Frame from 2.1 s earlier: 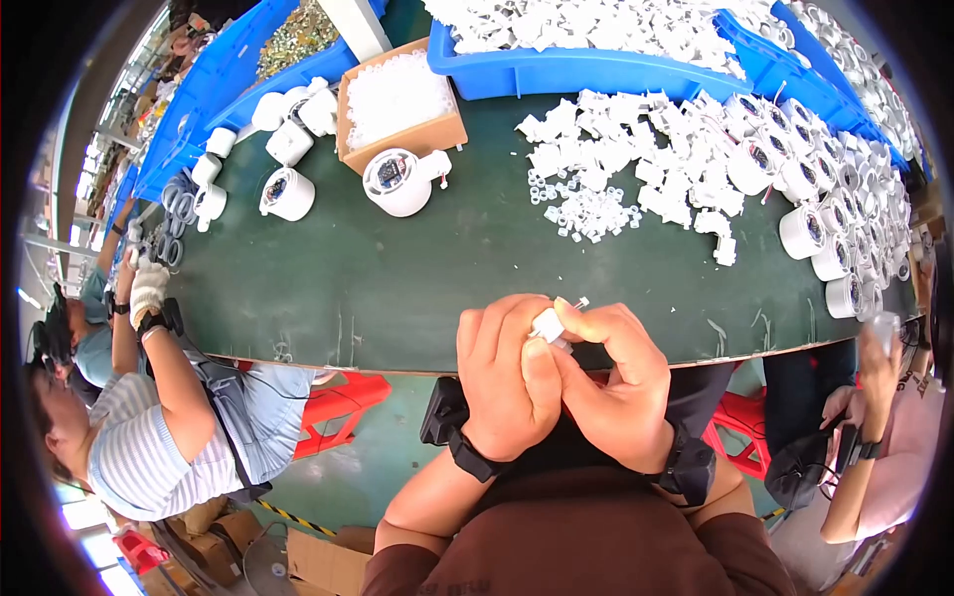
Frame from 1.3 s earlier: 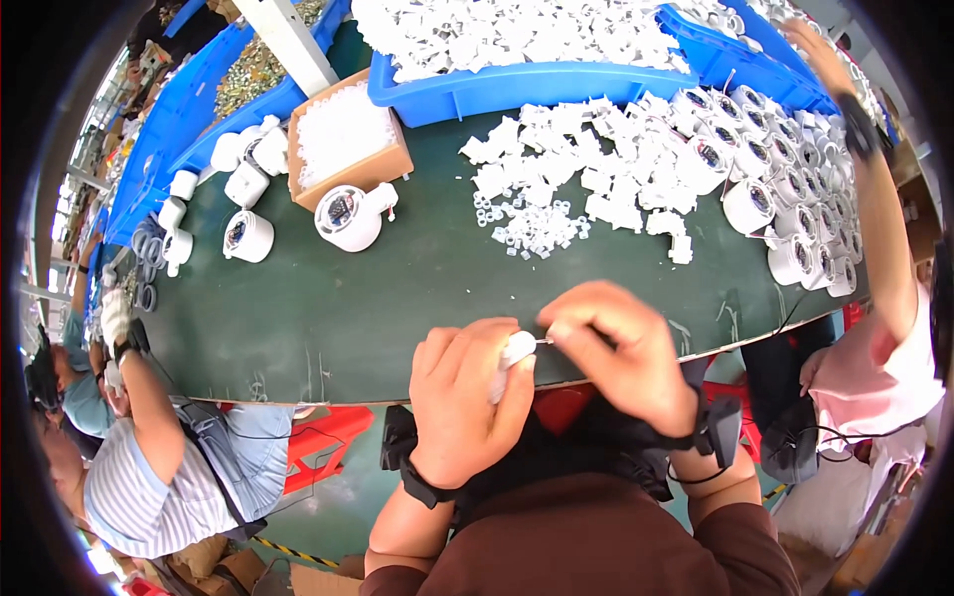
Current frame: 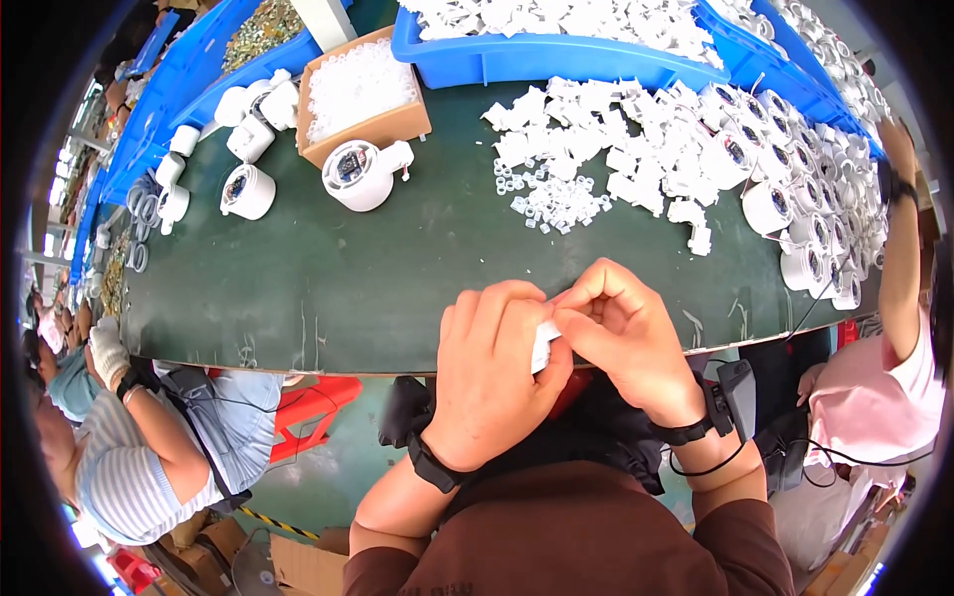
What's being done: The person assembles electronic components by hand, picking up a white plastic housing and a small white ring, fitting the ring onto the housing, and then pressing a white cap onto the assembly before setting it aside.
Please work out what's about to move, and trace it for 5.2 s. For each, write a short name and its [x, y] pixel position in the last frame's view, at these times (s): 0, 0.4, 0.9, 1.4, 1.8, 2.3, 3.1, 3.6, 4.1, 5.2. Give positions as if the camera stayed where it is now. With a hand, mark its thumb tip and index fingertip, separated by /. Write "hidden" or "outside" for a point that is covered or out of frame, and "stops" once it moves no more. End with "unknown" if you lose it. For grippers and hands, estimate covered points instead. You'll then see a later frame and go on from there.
white cylindrical housing with wire: [541, 346] [537, 344] [268, 213] stops
white cylindrical housing with wire: [724, 158] [724, 158] [724, 158] [725, 214] [751, 198] [525, 332] [527, 350] [517, 358] [544, 390] [507, 341]
small white plastic cap: hidden hidden hidden hidden hidden [699, 272] [699, 272] [701, 271] [570, 335] [506, 324]
left hand: [547, 339]/[548, 312] [542, 335]/[545, 317] [408, 301]/[341, 244] [446, 307]/[405, 243] [470, 328]/[457, 285] [535, 335]/[526, 276] [533, 338]/[532, 323] [514, 333]/[517, 329] [540, 353]/[554, 347] [518, 345]/[512, 296]
right hand: [562, 320]/[550, 304] [568, 309]/[556, 301] [725, 147]/[744, 109] [723, 223]/[741, 176] [724, 232]/[763, 172] [554, 368]/[558, 283] [553, 342]/[555, 326] [694, 279]/[709, 249] [579, 357]/[558, 311] [521, 361]/[525, 312]

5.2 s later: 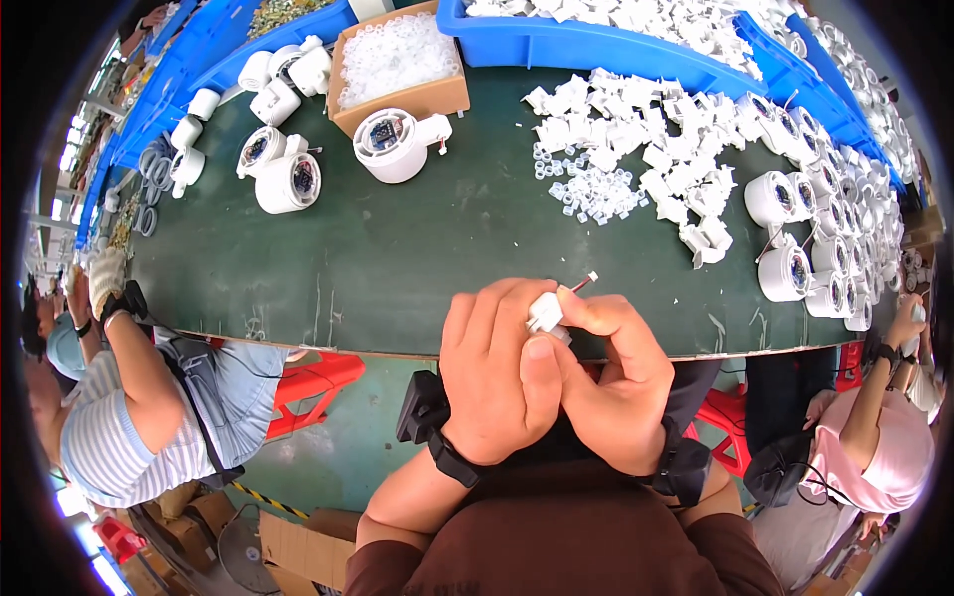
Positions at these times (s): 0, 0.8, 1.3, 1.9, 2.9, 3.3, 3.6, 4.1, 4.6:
white cylindrical housing with wire: [546, 328] [561, 330] [549, 334] [545, 340] [316, 219] stops
white cylindrical housing with wire: [784, 273] [784, 273] [784, 273] [784, 273] [782, 278] [613, 317] [549, 330] [549, 333] [552, 344]
small white plastic cap: [546, 310] [574, 314] [564, 317] [552, 326] [351, 193] stops
small translucent ring: hidden [622, 215] [586, 310] hidden hidden hidden hidden hidden hidden
left hand: [550, 334]/[545, 283] [556, 333]/[561, 300] [558, 331]/[556, 300] [557, 331]/[554, 308] [448, 304]/[420, 252] [595, 359]/[590, 287] [568, 337]/[561, 286] [554, 330]/[560, 309] [562, 328]/[561, 319]
right hand: [547, 352]/[558, 300] [635, 227]/[640, 215] [605, 313]/[596, 295] [571, 314]/[565, 304] [755, 287]/[802, 259] [604, 353]/[650, 295] [598, 354]/[597, 290] [583, 329]/[583, 314] [699, 276]/[703, 245]

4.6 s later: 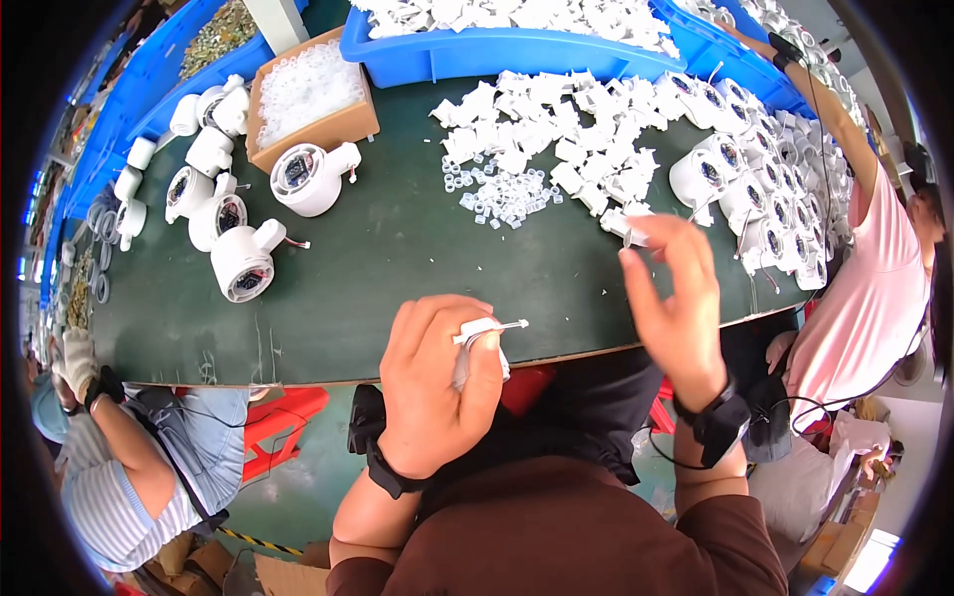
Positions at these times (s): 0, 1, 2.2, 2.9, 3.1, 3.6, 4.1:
white cylindrical housing with wire: [480, 353] [485, 390] [451, 340] [452, 347] [464, 335] stops
small white plastic cap: [634, 235] [519, 333] [483, 326] [466, 329] [482, 318] [485, 316] [486, 324]
small translucent ring: hidden hidden hidden hidden [532, 225] [530, 235] [497, 314]
left hand: [487, 337]/[487, 328] [493, 361]/[505, 362] [463, 342]/[459, 283] [482, 345]/[465, 304] [483, 336]/[474, 303] stops
right hand: [629, 263]/[628, 233] [536, 345]/[515, 324] [490, 357]/[475, 294] [498, 340]/[479, 304] [543, 239]/[537, 228] [545, 238]/[540, 233] [507, 318]/[493, 305]

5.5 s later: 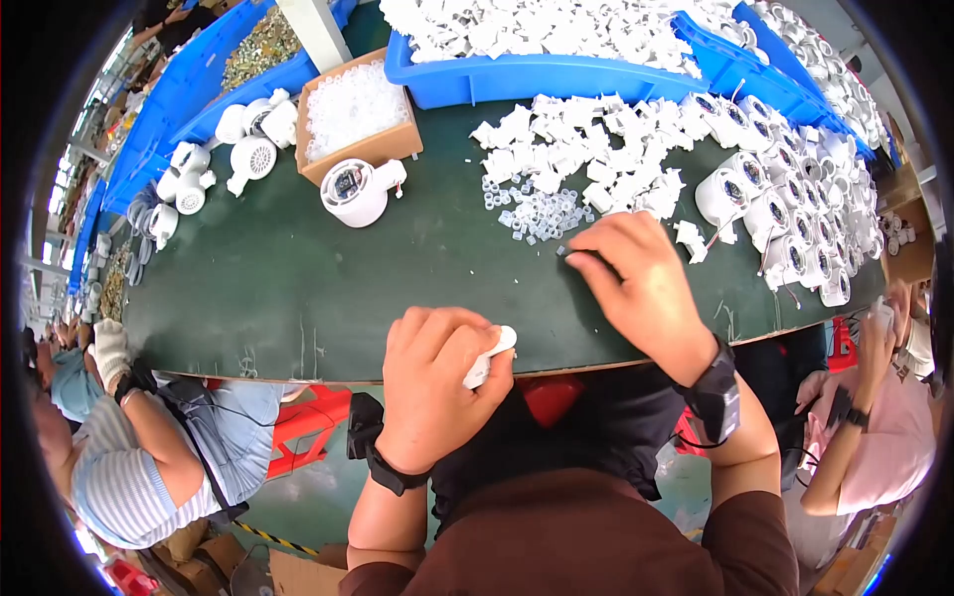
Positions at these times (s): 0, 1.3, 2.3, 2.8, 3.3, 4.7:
white cylindrical housing with wire: [486, 358] [429, 355] [195, 237] [195, 237] [195, 237] hidden
white cylindrical housing with wire: [723, 195] [733, 195] [510, 338] [518, 346] [521, 348] [503, 355]
small white plastic cap: [502, 338] [460, 323] hidden hidden hidden hidden
small white plastic cap: [641, 241] [641, 241] [641, 241] [641, 241] [641, 241] [572, 313]
left hand: [495, 352]/[490, 342] [457, 335]/[446, 321] [529, 372]/[515, 280] [530, 355]/[518, 310] [518, 341]/[523, 326] [514, 337]/[524, 325]
right hand: [587, 256]/[587, 245] [719, 202]/[734, 166] [570, 351]/[558, 322] [546, 325]/[542, 314] [536, 337]/[537, 322] [563, 340]/[556, 290]

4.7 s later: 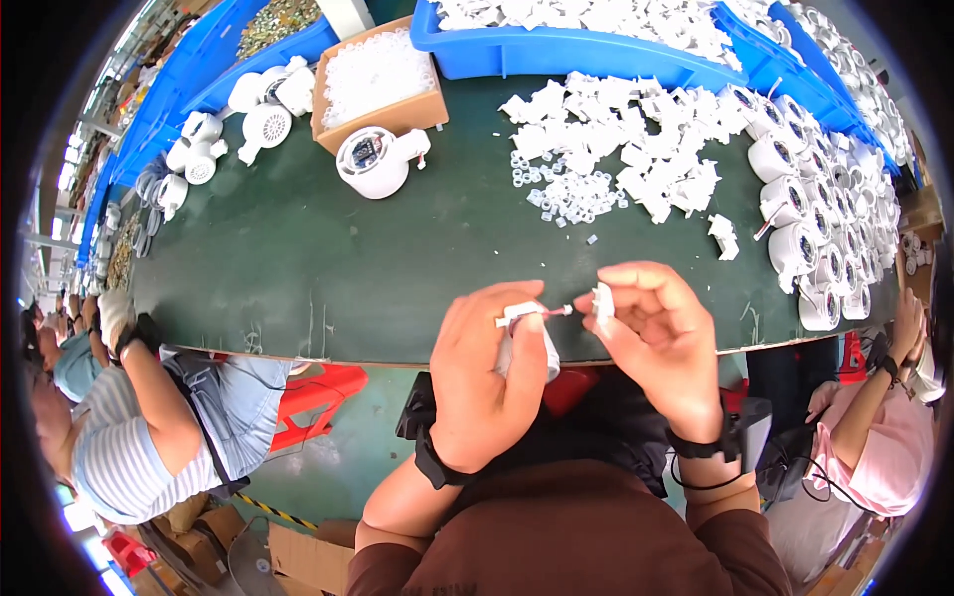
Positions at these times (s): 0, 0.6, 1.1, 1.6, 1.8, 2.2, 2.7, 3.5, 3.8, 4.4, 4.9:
white cylindrical housing with wire: [528, 346] [529, 318] [522, 328] [544, 332] [541, 334] [545, 339] [544, 345] [209, 238] stops
white cylindrical housing with wire: [793, 249] [793, 249] [793, 249] [793, 249] [793, 249] [793, 249] [793, 249] [762, 276] [659, 324] [530, 342] [515, 334]
small white plastic cap: [602, 304] [549, 319] [532, 320] [558, 317] [554, 319] [550, 324] [557, 321] hidden hidden hidden hidden
small translucent ring: [592, 238] [592, 238] [592, 238] [581, 288] [566, 312] hidden hidden hidden hidden hidden hidden
left hand: [537, 325]/[547, 312] [539, 337]/[539, 287] [540, 336]/[536, 303] [553, 331]/[546, 304] [555, 334]/[547, 310] [548, 332]/[549, 305] [548, 332]/[550, 312] [450, 319]/[432, 261] [589, 385]/[574, 277] [534, 368]/[540, 291] [529, 331]/[528, 304]
right hand: [587, 330]/[583, 277] [551, 356]/[555, 308] [595, 287]/[587, 259] [589, 292]/[584, 282] [580, 326]/[569, 315] [564, 312]/[558, 302] [571, 308]/[563, 300] [738, 301]/[770, 252] [658, 349]/[657, 324] [575, 357]/[564, 331] [571, 335]/[563, 316]

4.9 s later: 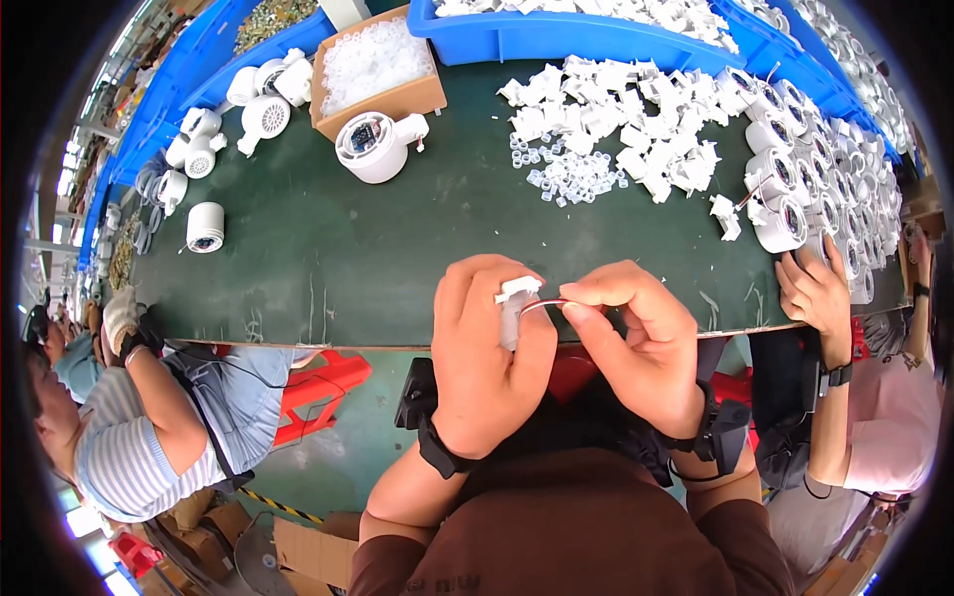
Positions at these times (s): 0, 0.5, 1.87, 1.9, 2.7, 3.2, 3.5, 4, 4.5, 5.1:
white cylindrical housing with wire: [517, 313] [555, 317] [520, 311] [522, 312] [531, 311] [537, 303] [528, 314] [534, 273] [515, 331] [528, 328]
small white plastic cap: [724, 216] [724, 216] [572, 307] [563, 307] [535, 296] [550, 286] [546, 297] [546, 259] [536, 317] [539, 316]
small translucent ring: hidden hidden hidden hidden hidden [552, 198] [577, 203] [565, 256] [519, 245] [519, 245]
small translucent ring: hidden hidden hidden hidden hidden hidden hidden [589, 285] [618, 283] [550, 310]
left hand: [531, 313]/[530, 285] [553, 312]/[546, 290] [525, 300]/[528, 270] [528, 303]/[531, 265] [555, 319]/[540, 272] [549, 301]/[545, 272] [546, 309]/[540, 284] [544, 281]/[538, 255] [531, 331]/[527, 297] [544, 322]/[538, 301]
right hand: [574, 316]/[565, 296] [572, 311]/[566, 298] [580, 336]/[572, 283] [570, 335]/[562, 281] [550, 330]/[548, 284] [574, 209]/[569, 194] [595, 220]/[591, 209] [582, 258]/[574, 248] [623, 295]/[621, 266] [573, 319]/[553, 308]

